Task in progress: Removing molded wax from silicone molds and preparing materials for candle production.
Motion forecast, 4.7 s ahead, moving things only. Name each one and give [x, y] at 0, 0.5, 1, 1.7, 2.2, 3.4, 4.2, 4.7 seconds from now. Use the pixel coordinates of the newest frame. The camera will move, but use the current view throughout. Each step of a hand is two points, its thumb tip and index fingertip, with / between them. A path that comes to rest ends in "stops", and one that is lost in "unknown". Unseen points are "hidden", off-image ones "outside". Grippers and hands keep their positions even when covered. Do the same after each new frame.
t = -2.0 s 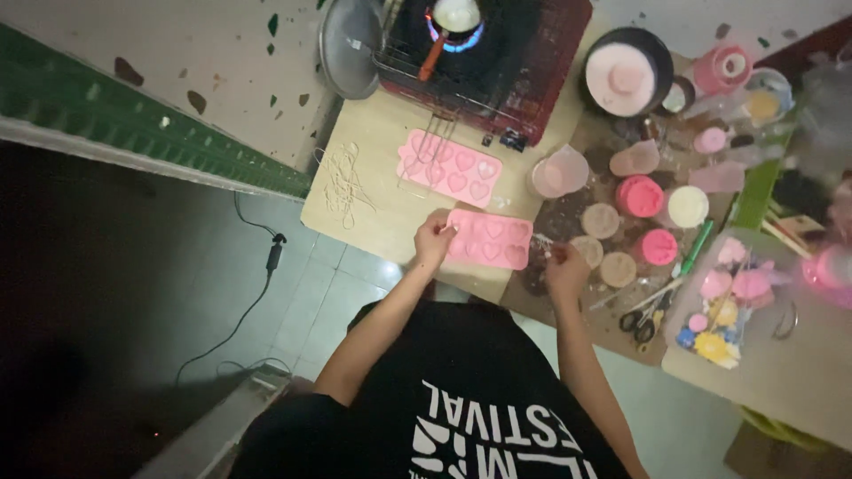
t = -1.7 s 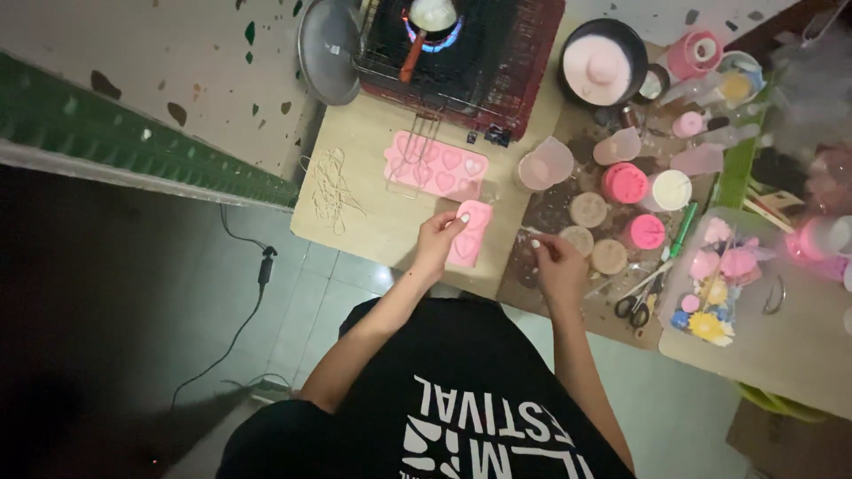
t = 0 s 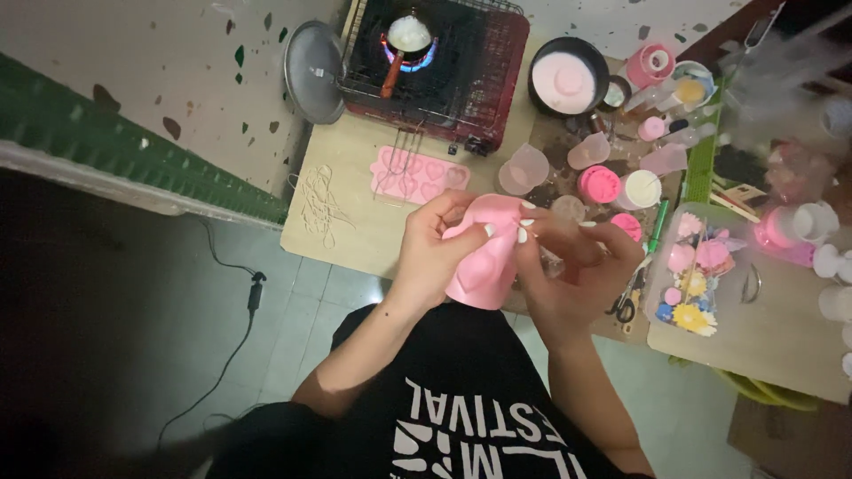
pink silicone heart mold: [485, 250] [507, 237] [505, 239] [505, 241] [504, 243] [459, 225] [479, 228] [477, 230]
left hand: [489, 232]/[490, 202] [511, 212]/[516, 184] [512, 214]/[520, 187] [512, 222]/[519, 194] [508, 224]/[517, 197] [456, 217]/[456, 196] [465, 231]/[472, 206] [463, 223]/[469, 212]
right hand: [519, 240]/[585, 230] [536, 222]/[593, 214] [532, 214]/[577, 206] [526, 214]/[548, 204] [523, 219]/[555, 206] [545, 241]/[545, 238] [521, 248]/[524, 249] [525, 245]/[527, 245]

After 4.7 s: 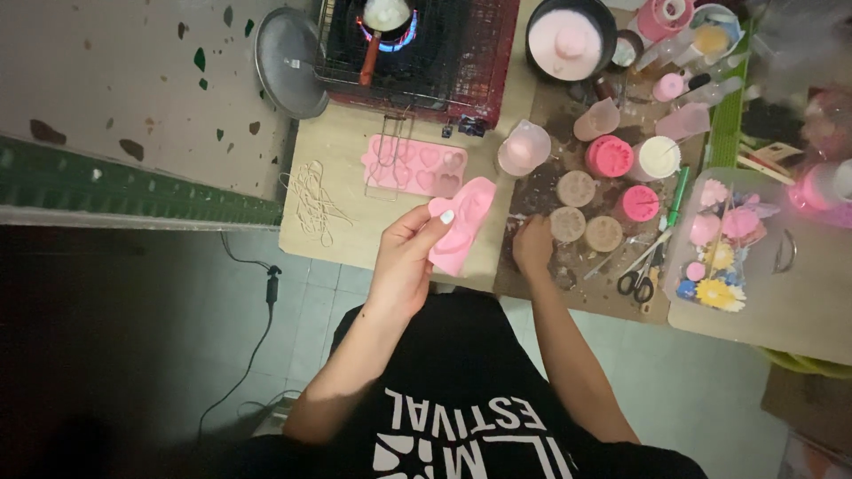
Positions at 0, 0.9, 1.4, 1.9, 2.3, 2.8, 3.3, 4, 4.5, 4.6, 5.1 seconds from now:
pink silicone heart mold: [461, 226] [490, 220] [490, 221] [493, 222] [495, 217] [503, 208] [491, 208] [450, 236] [466, 247] [462, 250] [484, 280]
left hand: [444, 220]/[452, 207] [473, 237]/[477, 216] [475, 243]/[478, 217] [482, 244]/[486, 218] [481, 237]/[483, 212] [493, 228]/[495, 206] [480, 229]/[480, 212] [431, 255]/[444, 224] [427, 251]/[448, 229] [423, 250]/[447, 230] [433, 260]/[486, 234]
right hand: [525, 223]/[528, 222] [508, 252]/[514, 238] [495, 254]/[500, 239] [495, 254]/[498, 237] [495, 251]/[499, 237] [495, 238]/[505, 230] [482, 237]/[493, 228] [526, 231]/[530, 233] [538, 216]/[540, 218] [555, 210]/[558, 208] [526, 256]/[522, 250]

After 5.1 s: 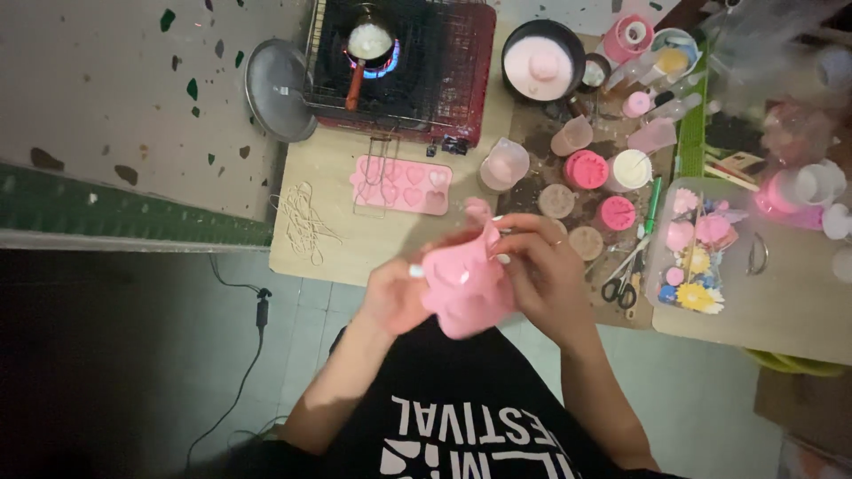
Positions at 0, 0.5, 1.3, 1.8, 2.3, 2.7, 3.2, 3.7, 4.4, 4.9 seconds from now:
pink silicone heart mold: [467, 279] [469, 265] [470, 265] [475, 272] [472, 287] [471, 292] [476, 279] [476, 275] [471, 272] [453, 255]
left hand: [418, 263]/[468, 237] [463, 263]/[466, 221] [463, 255]/[474, 214] [472, 259]/[484, 218] [478, 258]/[489, 228] [475, 258]/[493, 234] [473, 250]/[491, 216] [474, 247]/[494, 216] [461, 237]/[479, 216] [425, 271]/[443, 236]
right hand: [505, 255]/[500, 248] [504, 262]/[501, 250] [494, 256]/[494, 238] [503, 265]/[493, 239] [503, 273]/[484, 239] [504, 269]/[486, 243] [500, 255]/[497, 236] [492, 257]/[492, 239] [495, 252]/[489, 234] [513, 246]/[513, 239]

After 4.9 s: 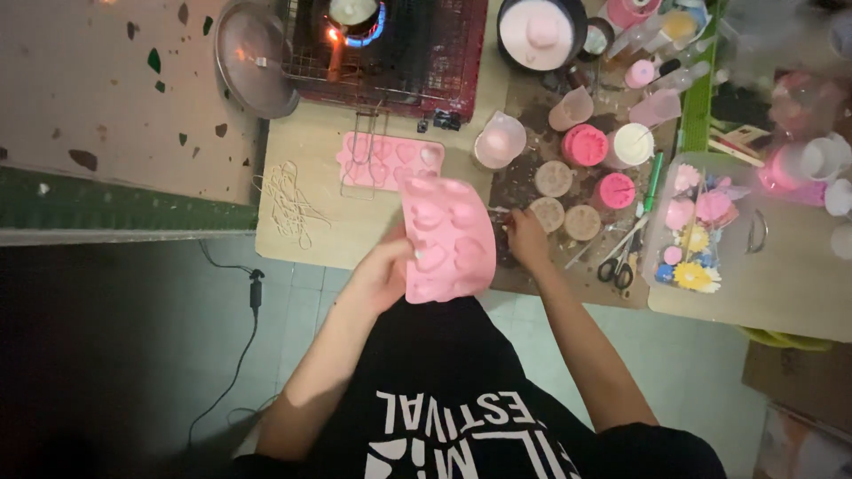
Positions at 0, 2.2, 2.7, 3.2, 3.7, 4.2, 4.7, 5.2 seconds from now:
pink silicone heart mold: [447, 239] hidden hidden [335, 288] [315, 270] [325, 267] [318, 268] [303, 265]
small saucepan with wooden handle: [351, 11] [351, 11] outside outside outside outside outside outside
right hand: [508, 226]/[509, 218] [365, 112]/[382, 103] [354, 102]/[358, 107] [368, 91]/[364, 101] [401, 77]/[393, 85] outside outside outside/[470, 4]

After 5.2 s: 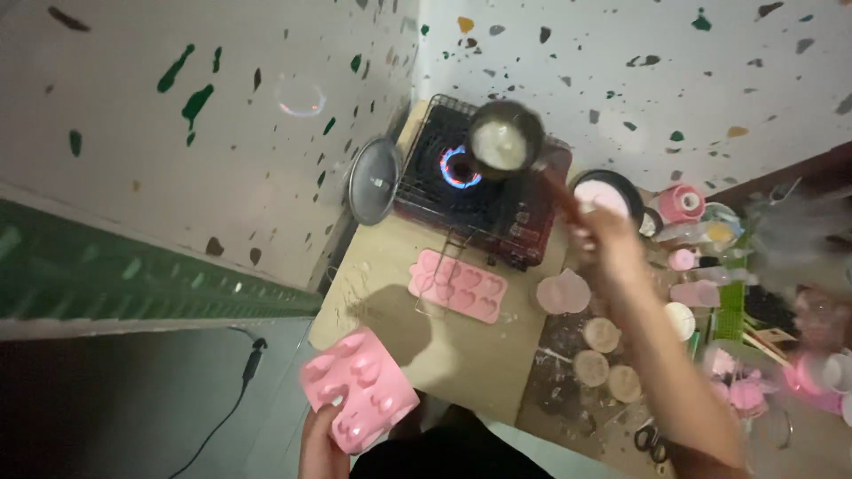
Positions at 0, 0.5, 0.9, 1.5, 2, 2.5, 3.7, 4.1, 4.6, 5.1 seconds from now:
pink silicone heart mold: [357, 389] [344, 413] [344, 408] [359, 384] [388, 349] [414, 350] [412, 369] [412, 352] [400, 348] [374, 348]
small saucepan with wooden handle: [503, 140] [460, 169] [457, 166] [446, 183] stops
left hand: [337, 405]/[338, 377] [321, 425]/[324, 402] [320, 425]/[320, 401] [334, 395]/[335, 373] [366, 344]/[367, 317] [394, 348]/[393, 321] [396, 363]/[399, 345] [396, 353]/[398, 335] [389, 346]/[395, 331] [359, 348]/[366, 329]
right hand: [586, 214]/[574, 226] [477, 230]/[466, 234] [460, 229]/[449, 229] [460, 276]/[466, 261] [571, 423]/[577, 418] [583, 419]/[588, 421] [598, 432]/[600, 437] [595, 421]/[595, 423] [615, 441]/[626, 453] [598, 274]/[595, 261]

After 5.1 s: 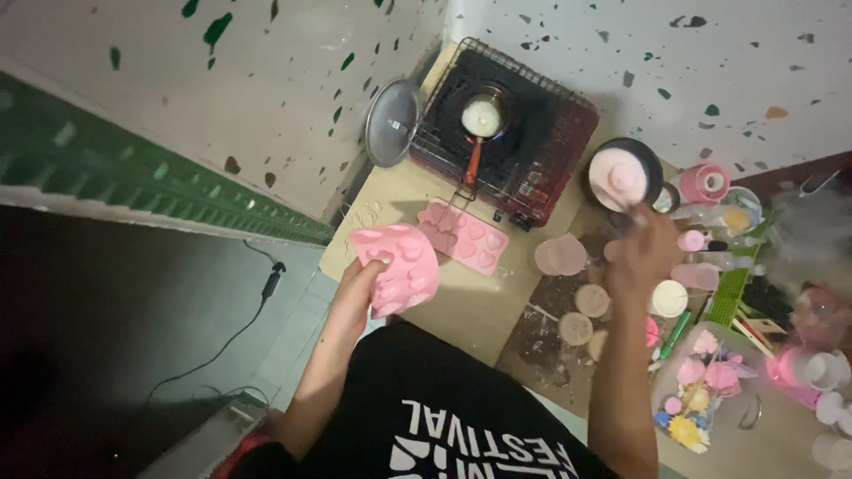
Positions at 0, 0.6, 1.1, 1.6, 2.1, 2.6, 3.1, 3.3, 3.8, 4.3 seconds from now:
pink silicone heart mold: [395, 267] [335, 290] [338, 293] [341, 293] [343, 291] [343, 294] [348, 292] stops
small metal spoon: [623, 200] [496, 114] [503, 113] [494, 114] [489, 113] [498, 115] [500, 120] [501, 123] [500, 125] [505, 131]
left hand: [381, 265]/[389, 250] [318, 289]/[322, 276] [320, 293]/[324, 279] [324, 289]/[327, 276] [326, 286]/[329, 273] [323, 295]/[329, 282] [330, 292]/[335, 278] stops
right hand: [635, 221]/[635, 208] [507, 126]/[503, 119] [522, 107]/[519, 105] [509, 119]/[504, 114] [504, 120]/[499, 114] [517, 111]/[511, 110] [518, 125]/[513, 120] [518, 126]/[514, 122] [514, 127]/[513, 126] [520, 130]/[519, 127]

